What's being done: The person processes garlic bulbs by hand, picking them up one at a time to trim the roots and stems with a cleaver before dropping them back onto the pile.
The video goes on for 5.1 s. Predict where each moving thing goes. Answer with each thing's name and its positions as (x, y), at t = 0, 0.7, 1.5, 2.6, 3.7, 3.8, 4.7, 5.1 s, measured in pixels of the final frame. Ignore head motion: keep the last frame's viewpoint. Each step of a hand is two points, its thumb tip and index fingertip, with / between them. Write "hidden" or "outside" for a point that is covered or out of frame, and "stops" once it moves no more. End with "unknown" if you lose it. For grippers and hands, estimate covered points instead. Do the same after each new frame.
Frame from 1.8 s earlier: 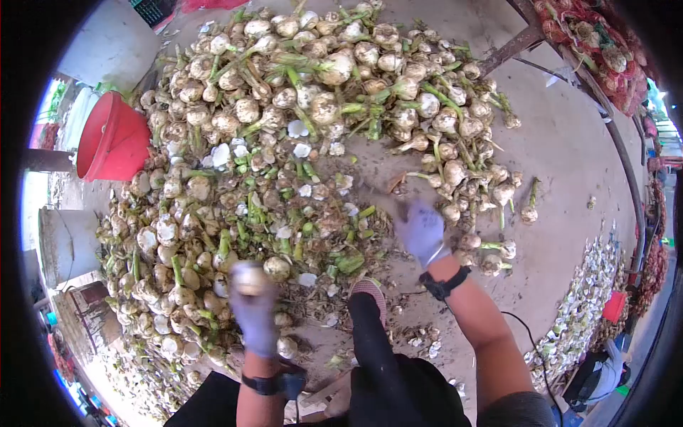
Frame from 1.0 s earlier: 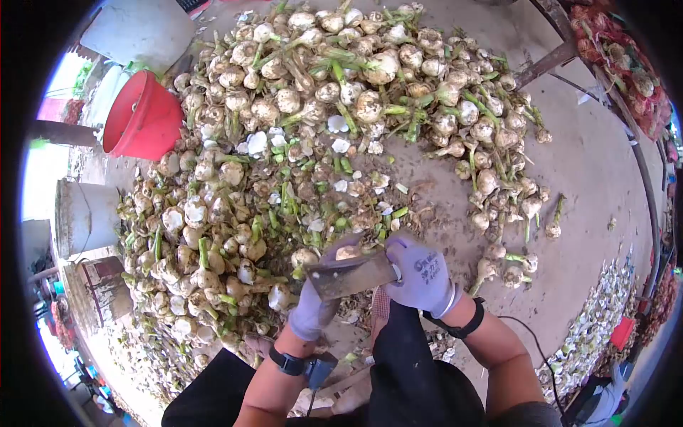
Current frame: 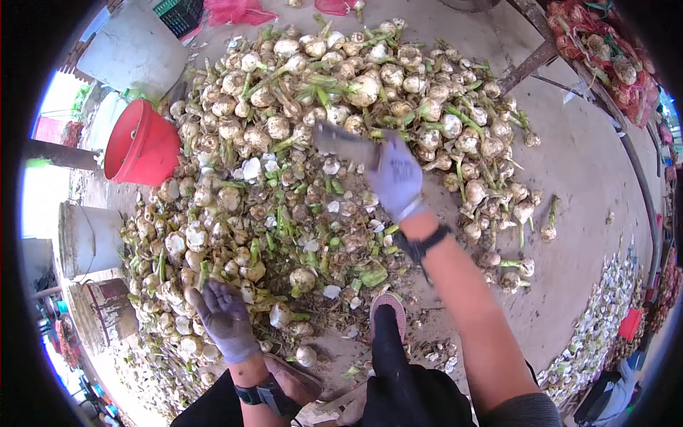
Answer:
steel cleaver: (346, 144) (330, 310) (352, 251) (329, 301) (346, 267) (364, 245) (359, 264) (366, 264)
garlic bulb: hidden (326, 275) (275, 254) hidden hidden hidden hidden hidden
garlic bulb: hidden (336, 177) (336, 177) (319, 271) (302, 264) (306, 265) (339, 264) (324, 293)
left hand: (202, 288)/(206, 277) (304, 265)/(343, 266) (307, 251)/(290, 231) (330, 291)/(319, 253) (295, 262)/(314, 245) (307, 263)/(315, 246) (351, 262)/(340, 258) (305, 270)/(329, 269)
right hand: (368, 165)/(380, 150) (368, 305)/(364, 276) (345, 276)/(346, 286) (360, 293)/(359, 267) (339, 300)/(351, 293) (346, 291)/(359, 288) (374, 278)/(390, 278) (375, 277)/(392, 285)

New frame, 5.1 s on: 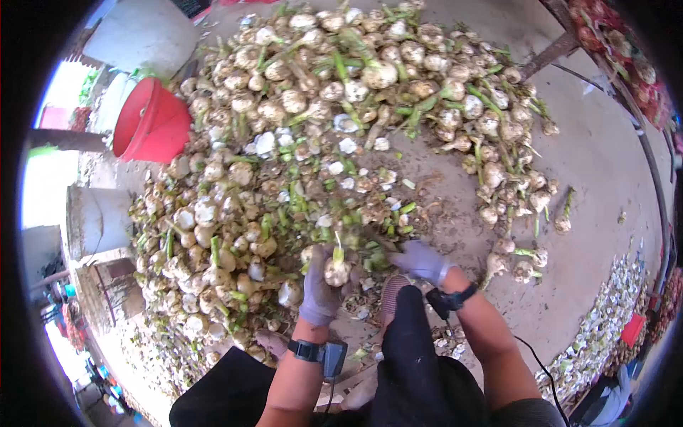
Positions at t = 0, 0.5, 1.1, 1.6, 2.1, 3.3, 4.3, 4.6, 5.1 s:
steel cleaver: (380, 243) (435, 123) (380, 254) (407, 217) (444, 112) (392, 179) (377, 244) (378, 234) (396, 118)
garlic bulb: (336, 271) (192, 283) hidden hidden hidden hidden hidden hidden hidden
garlic bulb: hidden hidden (336, 242) (346, 280) hidden hidden hidden hidden hidden
garlic bulb: hidden hidden hidden hidden hidden (372, 214) (353, 285) (311, 240) hidden
garlic bulb: hidden hidden hidden hidden hidden (409, 141) (409, 141) (409, 141) (382, 193)
left hand: (318, 247)/(343, 246) (196, 288)/(200, 258) (356, 260)/(340, 223) (361, 298)/(352, 261) (192, 265)/(195, 250) (364, 254)/(364, 244) (367, 320)/(357, 264) (323, 246)/(316, 224) (212, 262)/(237, 232)
right hand: (389, 257)/(405, 266) (424, 147)/(441, 152) (384, 283)/(389, 256) (417, 243)/(424, 231) (435, 141)/(454, 142) (385, 208)/(392, 209) (407, 255)/(411, 242) (381, 266)/(389, 263) (400, 140)/(421, 140)

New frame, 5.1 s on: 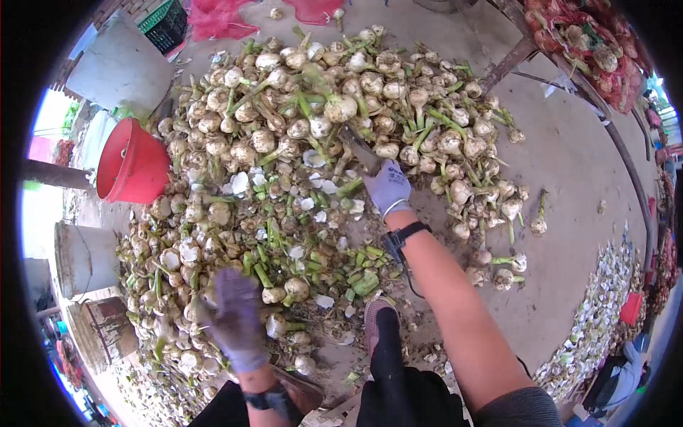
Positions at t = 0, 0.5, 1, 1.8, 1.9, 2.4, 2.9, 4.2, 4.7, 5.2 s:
steel cleaver: (361, 149) (331, 301) (375, 248) (340, 255) (342, 295) (350, 263) (321, 184) (369, 256) (333, 185) (327, 297)
garlic bulb: (351, 224) (328, 280) (330, 300) hidden hidden hidden hidden hidden hidden hidden
garlic bulb: (387, 151) (387, 151) (387, 151) (322, 232) (311, 276) (319, 311) (179, 313) hidden hidden hidden
garlic bulb: (351, 148) (351, 148) (351, 148) (351, 148) (351, 148) (351, 148) (351, 148) (324, 303) (180, 312) hidden
garlic bulb: hidden hidden hidden hidden hidden hidden hidden (357, 150) (357, 150) (314, 277)
left hand: (199, 300)/(220, 271) (338, 305)/(320, 268) (346, 322)/(327, 285) (298, 266)/(309, 250) (308, 282)/(314, 261) (339, 324)/(320, 292) (170, 322)/(182, 294) (343, 322)/(328, 286) (197, 299)/(193, 281) (317, 283)/(312, 259)
right hand: (366, 171)/(386, 167) (361, 298)/(357, 277) (380, 264)/(390, 256) (344, 263)/(342, 237) (346, 303)/(343, 277) (369, 284)/(373, 271) (336, 201)/(347, 198) (385, 267)/(393, 258) (354, 205)/(357, 187) (344, 302)/(342, 273)

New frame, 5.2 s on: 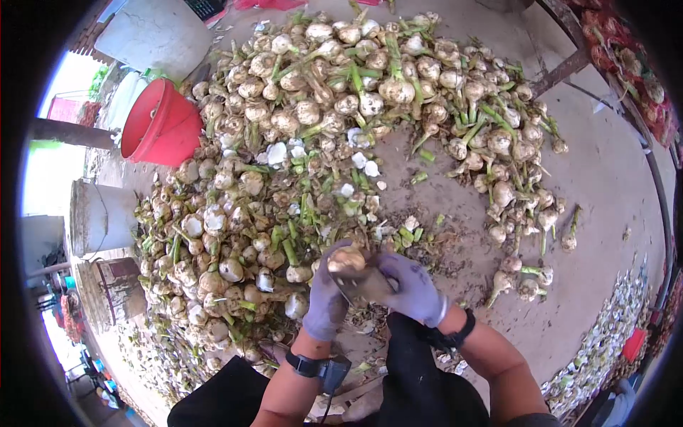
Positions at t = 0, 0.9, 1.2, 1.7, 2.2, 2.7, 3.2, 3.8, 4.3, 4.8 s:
steel cleaver: (361, 285) (478, 259) (500, 252) (393, 317) (438, 262) (479, 239) (456, 265) (423, 288) (442, 256) (424, 277)
garlic bulb: (346, 262) (299, 283) hidden hidden hidden hidden hidden hidden hidden hidden
garlic bulb: (502, 281) (502, 281) (461, 281) (386, 277) (358, 283) (272, 283) (218, 290) hidden hidden hidden
garlic bulb: hidden hidden hidden hidden hidden hidden hidden (397, 274) (382, 298) (251, 285)
left hand: (354, 269)/(350, 243) (312, 305)/(314, 273) (325, 290)/(317, 263) (411, 304)/(398, 264) (388, 315)/(374, 277) (273, 293)/(274, 270) (212, 295)/(234, 265) (407, 297)/(400, 266) (397, 316)/(389, 278) (270, 284)/(274, 260)
right hand: (377, 293)/(380, 262) (428, 299)/(435, 294) (490, 273)/(503, 276) (426, 318)/(434, 297) (435, 285)/(445, 276) (484, 260)/(495, 253) (468, 281)/(481, 271) (430, 304)/(433, 279) (446, 272)/(452, 265) (438, 281)/(449, 270)

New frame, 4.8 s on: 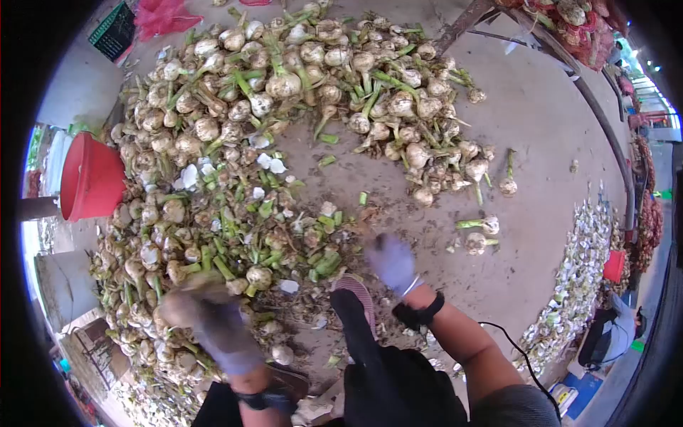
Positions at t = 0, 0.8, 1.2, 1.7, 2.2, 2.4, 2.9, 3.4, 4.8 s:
steel cleaver: (347, 259) (314, 310) (357, 262) (386, 199) (302, 306) (330, 241) (336, 225) (342, 204) (410, 199)
garlic bulb: (424, 196) (319, 276) (295, 271) hidden hidden hidden hidden hidden hidden
garlic bulb: hidden (415, 194) (415, 194) (397, 196) (277, 272) (276, 290) (222, 291) hidden hidden
garlic bulb: (416, 155) (416, 155) (416, 155) (416, 155) (416, 155) (416, 155) (416, 155) (330, 242) (157, 316)
left hand: (192, 302)/(193, 279) (333, 291)/(313, 259) (310, 276)/(293, 259) (244, 279)/(253, 261) (319, 294)/(305, 265) (316, 298)/(307, 277) (247, 287)/(235, 274) (326, 278)/(303, 242) (154, 318)/(164, 288)
right hand: (371, 258)/(380, 245) (355, 299)/(350, 275) (356, 270)/(363, 262) (393, 226)/(407, 215) (340, 298)/(335, 269) (353, 262)/(356, 248) (344, 256)/(354, 249) (347, 244)/(359, 230) (417, 217)/(432, 209)

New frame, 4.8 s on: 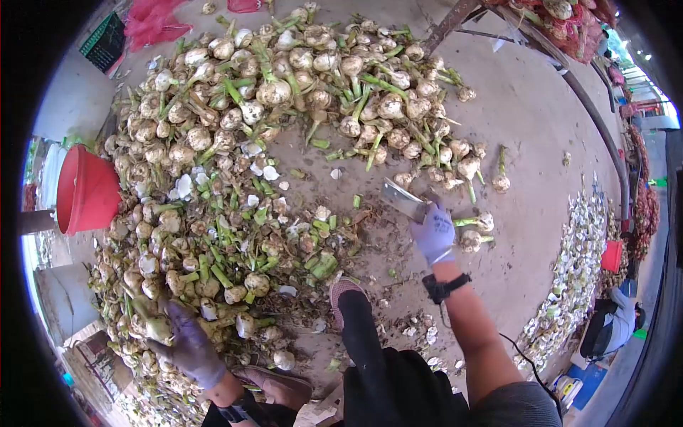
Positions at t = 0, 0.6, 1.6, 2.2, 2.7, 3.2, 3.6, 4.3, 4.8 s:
steel cleaver: (403, 200) (317, 308) (357, 183) (322, 255) (321, 207) (308, 293) (336, 241) (319, 264) (305, 282)
garlic bulb: (403, 180) (403, 180) (359, 205) (295, 287) hidden hidden hidden hidden hidden
garlic bulb: hidden hidden hidden hidden (318, 175) (297, 272) (297, 291) hidden hidden
left hand: (154, 329)/(164, 298) (331, 297)/(310, 264) (266, 286)/(269, 264) (311, 298)/(293, 276) (261, 266)/(293, 262) (313, 294)/(296, 257) (314, 299)/(296, 275) (242, 294)/(242, 273) (274, 305)/(260, 274)
right hand: (411, 218)/(426, 209) (351, 300)/(350, 275) (366, 213)/(375, 198) (354, 254)/(356, 242) (328, 218)/(335, 195) (340, 289)/(335, 267) (353, 263)/(356, 249) (319, 285)/(314, 281) (333, 300)/(336, 273)

